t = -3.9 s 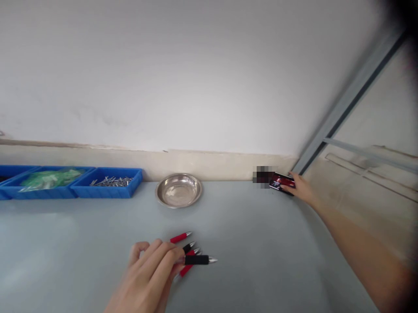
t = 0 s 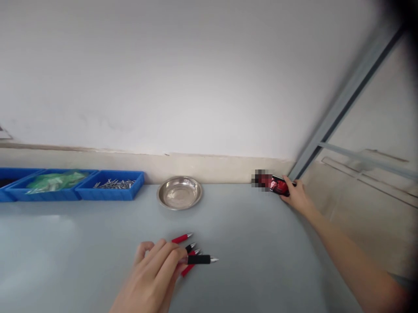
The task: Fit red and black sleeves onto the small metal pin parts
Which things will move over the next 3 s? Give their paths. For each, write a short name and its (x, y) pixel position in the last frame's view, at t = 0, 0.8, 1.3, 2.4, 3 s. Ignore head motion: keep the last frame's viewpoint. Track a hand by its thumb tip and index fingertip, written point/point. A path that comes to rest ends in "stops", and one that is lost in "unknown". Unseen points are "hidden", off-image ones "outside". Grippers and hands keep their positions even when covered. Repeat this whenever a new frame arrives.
pen with black grip sleeve: (197, 259) (196, 259) (193, 255) (189, 244) (192, 246)
left hand: (180, 265)/(187, 266) (179, 264)/(186, 266) (179, 256)/(184, 259) (177, 249)/(180, 247) (181, 251)/(180, 259)
right hand: (281, 193)/(284, 177) (281, 194)/(286, 177) (265, 191)/(269, 182) (201, 236)/(203, 254) (204, 236)/(208, 256)

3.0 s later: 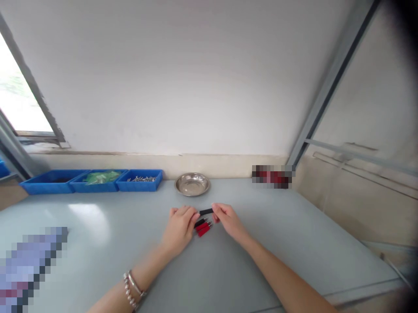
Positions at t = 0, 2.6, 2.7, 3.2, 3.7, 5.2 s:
pen with black grip sleeve: (205, 212) (204, 211) (204, 212) (204, 211) (203, 209) (199, 206)
right hand: (213, 204)/(217, 220) (284, 188)/(279, 176) (283, 187)/(279, 176) (280, 185)/(282, 173) (280, 186)/(280, 172) (217, 191)/(215, 200)

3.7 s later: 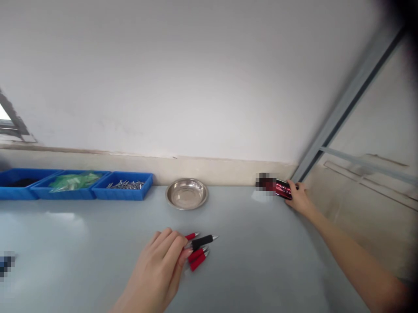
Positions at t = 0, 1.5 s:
pen with black grip sleeve: (200, 243) (194, 233)
black smartphone: (277, 187) (289, 197)
left hand: (189, 252)/(190, 256) (184, 238)/(184, 245)
right hand: (287, 198)/(287, 182) (219, 215)/(215, 224)

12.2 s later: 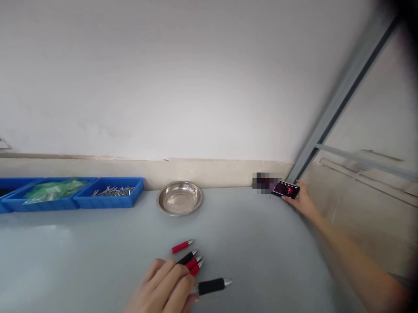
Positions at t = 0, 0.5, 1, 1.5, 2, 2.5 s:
pen with black grip sleeve: hidden hidden (207, 279) (192, 267) (194, 261) (199, 262)

